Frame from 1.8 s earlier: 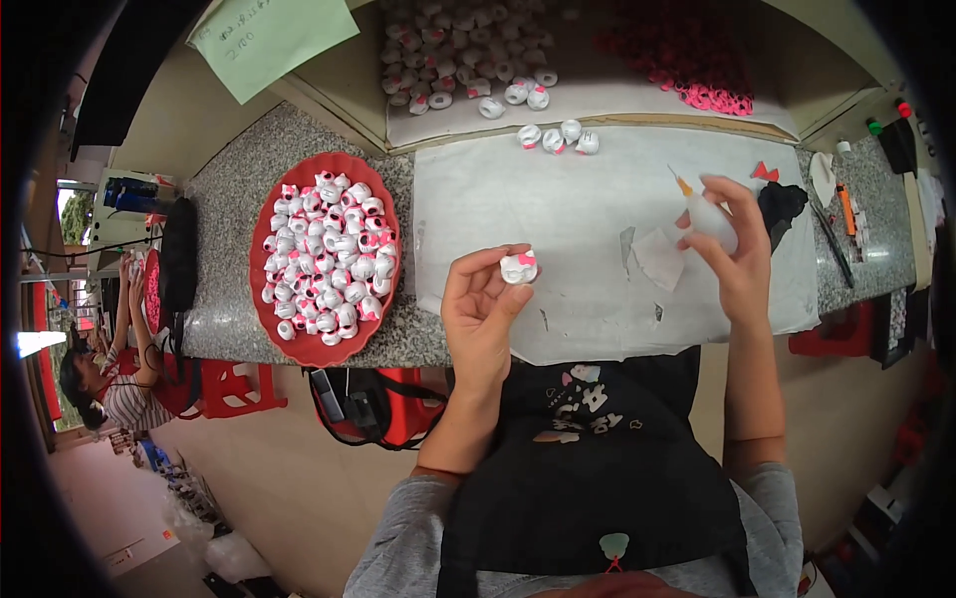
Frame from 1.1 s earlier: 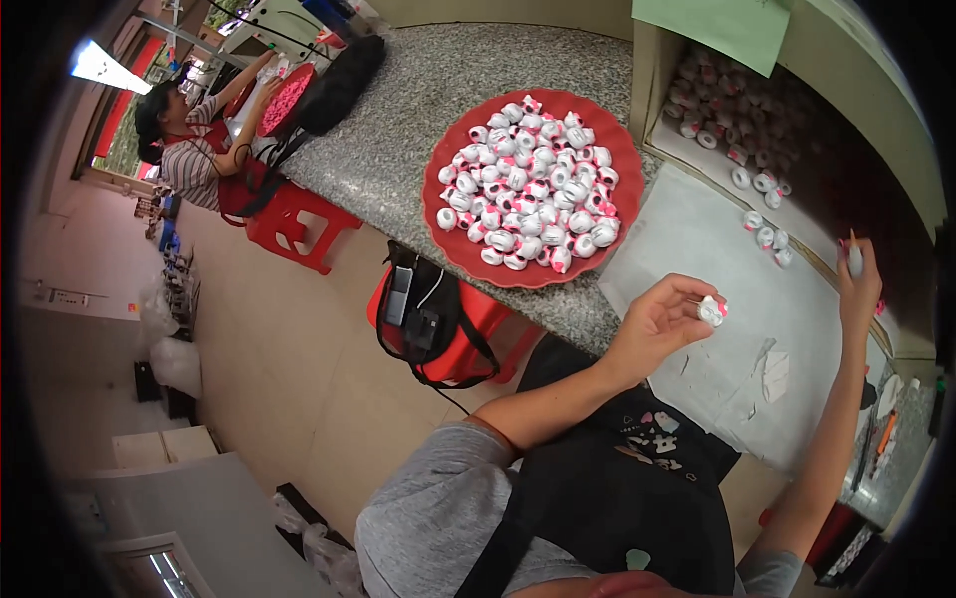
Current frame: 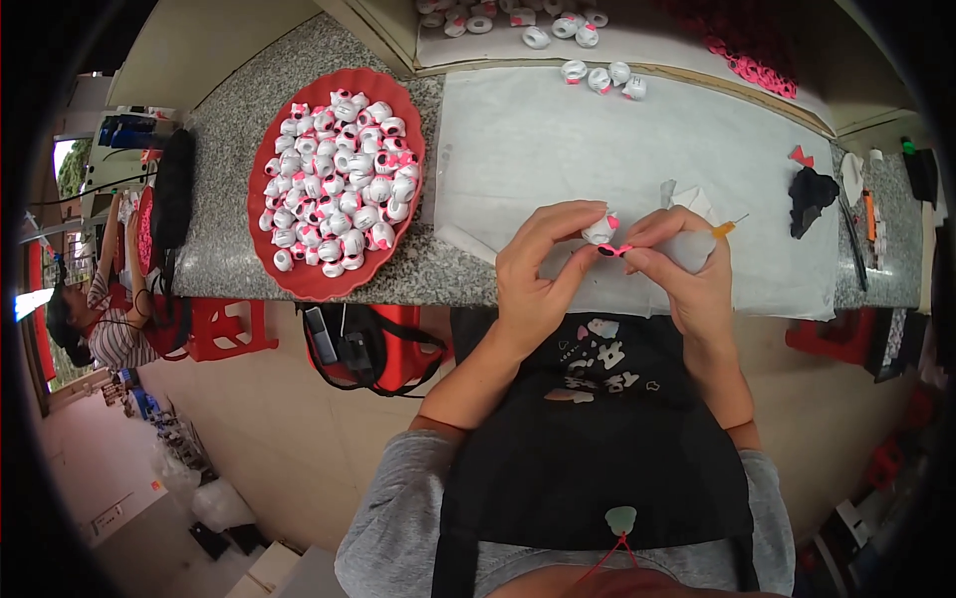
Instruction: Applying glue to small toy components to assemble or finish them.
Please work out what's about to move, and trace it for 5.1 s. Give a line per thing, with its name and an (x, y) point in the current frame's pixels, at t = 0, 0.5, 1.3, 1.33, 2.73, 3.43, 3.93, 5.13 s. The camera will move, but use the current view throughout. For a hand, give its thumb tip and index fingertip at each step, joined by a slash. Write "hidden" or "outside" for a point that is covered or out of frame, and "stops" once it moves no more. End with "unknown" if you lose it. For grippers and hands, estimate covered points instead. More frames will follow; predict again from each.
glue bottle with orange nozzle: (687, 248) (675, 246) (669, 250) (668, 250) (723, 239) (780, 219) (748, 234) (739, 223)
white cat head with pink bow: (600, 229) (601, 232) (613, 248) (613, 247) (596, 217) (420, 189) hidden hidden
white cat head with pink bow: (618, 73) (618, 73) (618, 73) (618, 73) (618, 73) (618, 73) (618, 73) (605, 191)
tiny pink sunglasses: (614, 251) (603, 245) (611, 261) (612, 260) (604, 231) hidden hidden hidden
white tissue: (692, 205) (692, 205) (692, 205) (692, 205) (677, 225) (711, 186) stops
left hand: (593, 250)/(591, 211) (600, 255)/(595, 214) (600, 266)/(607, 233) (599, 265)/(606, 231) (590, 233)/(584, 201) (412, 206)/(406, 163) (504, 134)/(499, 90) (606, 209)/(599, 165)
right hand: (632, 259)/(642, 246) (624, 248)/(637, 234) (615, 266)/(614, 225) (615, 266)/(615, 226) (679, 229)/(684, 220) (744, 205)/(752, 186) (724, 212)/(728, 205) (731, 241)/(741, 208)

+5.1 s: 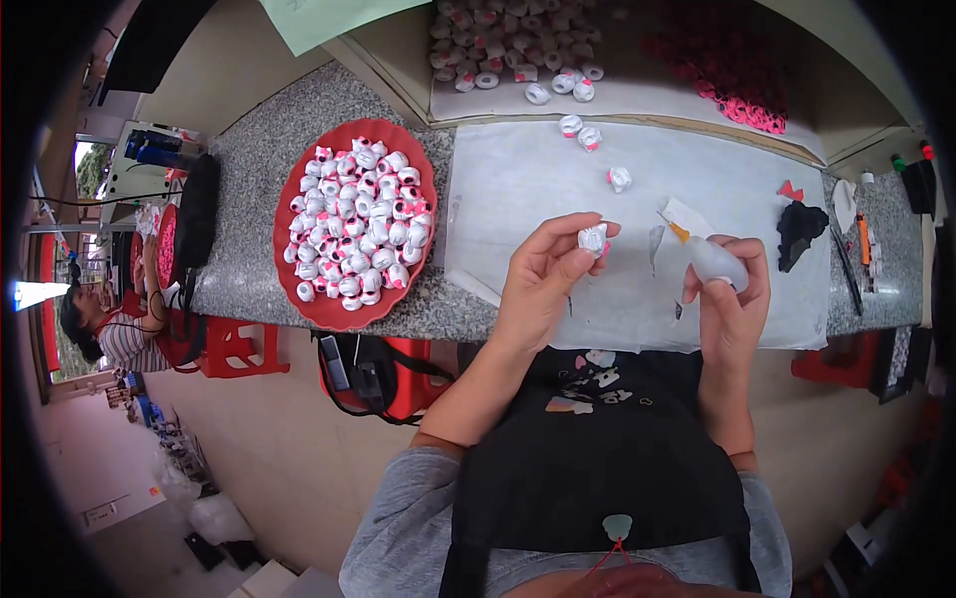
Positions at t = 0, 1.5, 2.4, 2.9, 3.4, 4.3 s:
glue bottle with orange nozzle: (715, 263) (674, 340) (671, 337) (736, 172) (700, 98) (666, 290)
white cat head with pink bow: (593, 239) (587, 261) (591, 261) (540, 245) (537, 257) (597, 277)
left hand: (592, 256)/(588, 216) (588, 284)/(573, 237) (595, 288)/(588, 246) (547, 267)/(527, 228) (546, 276)/(527, 237) (596, 300)/(594, 264)
right hand: (707, 280)/(718, 249) (634, 358)/(687, 330) (637, 355)/(684, 326) (717, 177)/(727, 161) (698, 105)/(703, 98) (617, 294)/(628, 281)

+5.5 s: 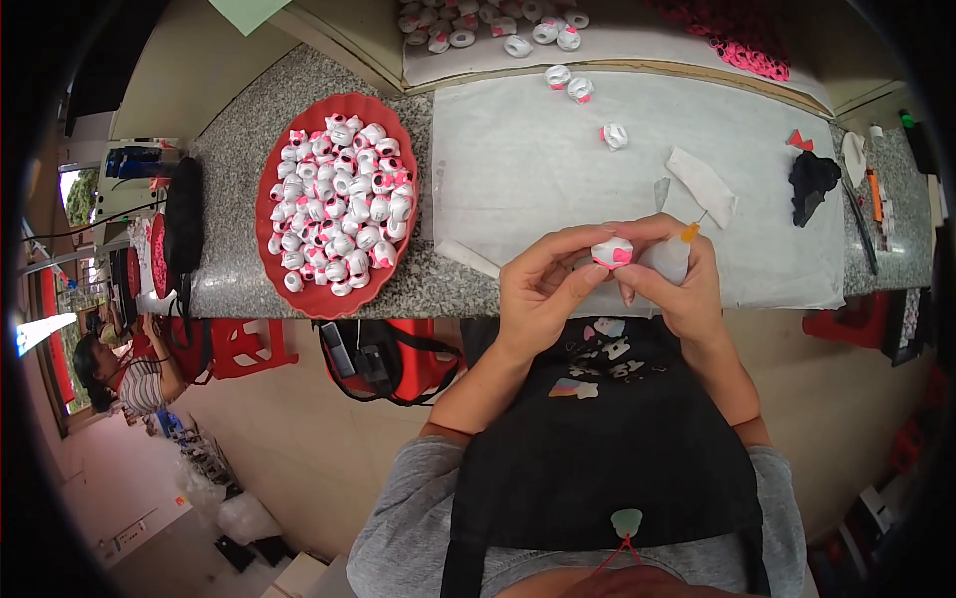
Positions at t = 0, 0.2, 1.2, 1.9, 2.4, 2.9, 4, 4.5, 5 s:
glue bottle with orange nozzle: (668, 257) (666, 253) (694, 230) (766, 228) (723, 309) (702, 316) (696, 317) (718, 288) (714, 35)
white cat head with pink bow: (614, 136) (614, 136) (614, 136) (607, 212) (597, 230) (601, 235) (607, 239) (586, 226) (554, 219)
left hand: (597, 273)/(605, 233) (597, 270)/(600, 229) (588, 175)/(590, 133) (605, 225)/(604, 193) (601, 252)/(583, 201) (604, 258)/(589, 208) (610, 265)/(603, 213) (590, 249)/(578, 202) (559, 242)/(538, 194)
right hand: (621, 272)/(612, 231) (622, 267)/(611, 230) (691, 251)/(691, 199) (761, 244)/(774, 219) (686, 337)/(745, 293) (654, 340)/(726, 305) (646, 338)/(718, 304) (682, 302)/(742, 272) (713, 45)/(717, 34)

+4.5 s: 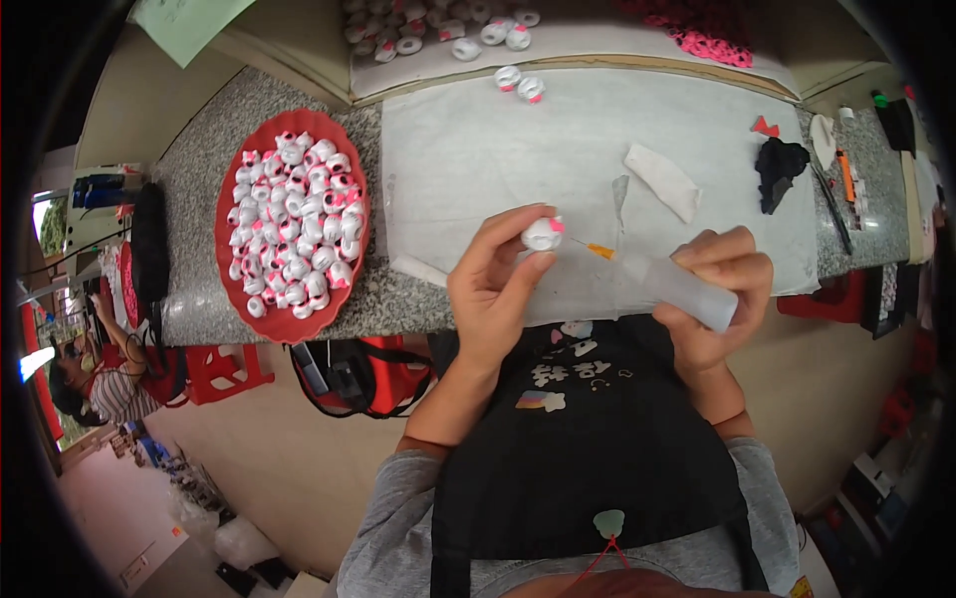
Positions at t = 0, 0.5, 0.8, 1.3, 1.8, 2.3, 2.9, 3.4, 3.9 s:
glue bottle with orange nozzle: (684, 290) (674, 25) (657, 38) (674, 59) (642, 227) (667, 241) (644, 249) (633, 260) (630, 257)
white cat head with pink bow: (542, 233) (507, 228) (496, 224) (510, 221) (566, 233) (548, 234) (567, 250) (579, 268) (581, 262)
tiny pink sunglasses: hidden hidden hidden hidden hidden (597, 248) (567, 263) (578, 281) hidden
left hand: (548, 256)/(533, 208) (515, 252)/(491, 203) (507, 246)/(483, 202) (518, 245)/(492, 198) (573, 261)/(558, 207) (554, 257)/(537, 209) (567, 272)/(564, 228) (567, 286)/(574, 251) (564, 277)/(576, 245)
right hand: (646, 307)/(709, 273) (673, 35)/(677, 23) (663, 47)/(665, 29) (673, 65)/(671, 47) (593, 222)/(595, 211) (614, 245)/(620, 235) (593, 263)/(604, 237) (584, 290)/(585, 253) (585, 278)/(584, 242)

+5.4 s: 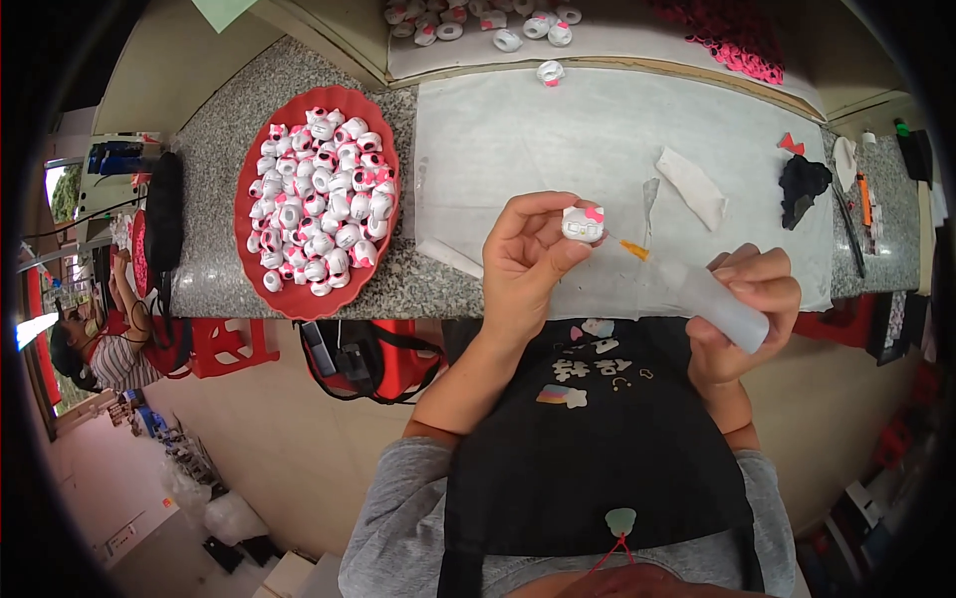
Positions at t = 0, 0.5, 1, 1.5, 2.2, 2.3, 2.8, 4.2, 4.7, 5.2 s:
glue bottle with orange nozzle: (717, 305) (679, 323) (687, 319) (681, 319) (721, 249) (730, 189) (713, 41) (675, 240) (654, 262) (660, 256)
white cat head with pink bow: (583, 223) (578, 229) (581, 231) (586, 233) (567, 220) (563, 218) (566, 207) (608, 242) (605, 254) (611, 262)
tiny pink sunglasses: hidden hidden hidden hidden hidden hidden hidden (609, 254) (604, 269) (609, 275)
left hand: (581, 243)/(566, 197) (580, 253)/(563, 202) (581, 254)/(566, 205) (593, 260)/(582, 211) (566, 240)/(557, 195) (558, 240)/(549, 197) (562, 227)/(553, 185) (598, 259)/(599, 226) (593, 276)/(598, 234) (600, 279)/(607, 246)
right hand: (680, 324)/(742, 283) (637, 343)/(702, 316) (637, 338)/(706, 310) (640, 336)/(702, 311) (696, 261)/(734, 226) (710, 197)/(729, 168) (708, 47)/(716, 35) (627, 254)/(637, 246) (609, 279)/(613, 234) (615, 281)/(617, 247)

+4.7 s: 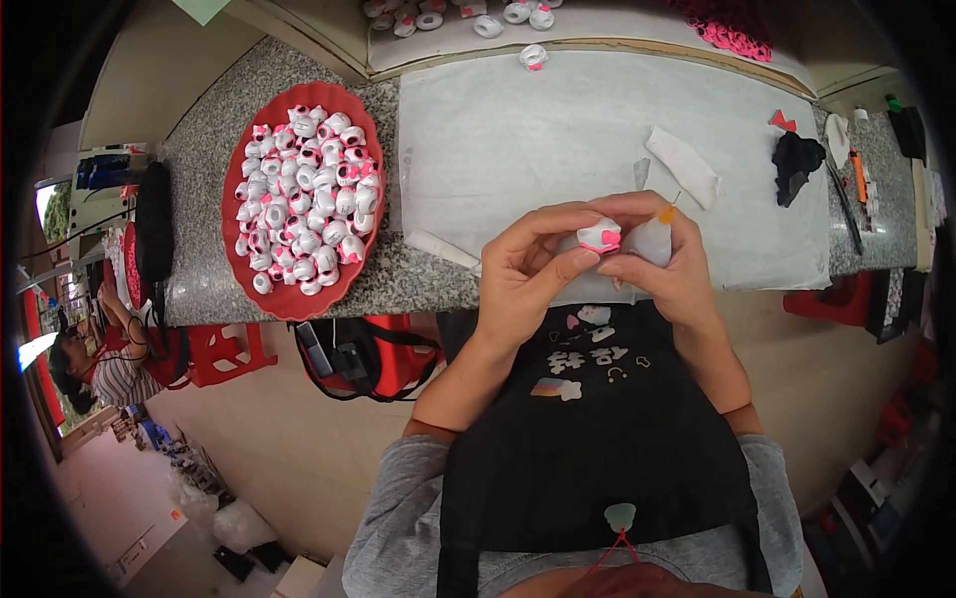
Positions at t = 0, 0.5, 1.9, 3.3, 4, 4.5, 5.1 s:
glue bottle with orange nozzle: (650, 242) (656, 236) (701, 186) (691, 212) (693, 215) (764, 216) (693, 308)
white cat head with pink bow: (599, 236) (606, 245) (591, 213) (578, 200) hidden hidden hidden
white cat head with pink bow: (533, 57) (533, 57) (533, 57) (533, 57) (562, 119) (583, 174) (580, 215)
tiny pink sunglasses: (599, 251) (605, 258) (598, 225) (589, 211) hidden hidden hidden
white tissue: (683, 166) (683, 166) (669, 152) (586, 158) stops
left hand: (588, 260)/(591, 216) (595, 262)/(600, 228) (576, 227)/(579, 190) (576, 220)/(571, 179) (538, 61)/(524, 42) (584, 194)/(583, 161) (577, 240)/(564, 187)
right hand: (604, 261)/(606, 215) (611, 264)/(611, 228) (692, 184)/(698, 165) (649, 205)/(665, 204) (677, 219)/(693, 186) (754, 237)/(762, 196) (642, 330)/(712, 292)

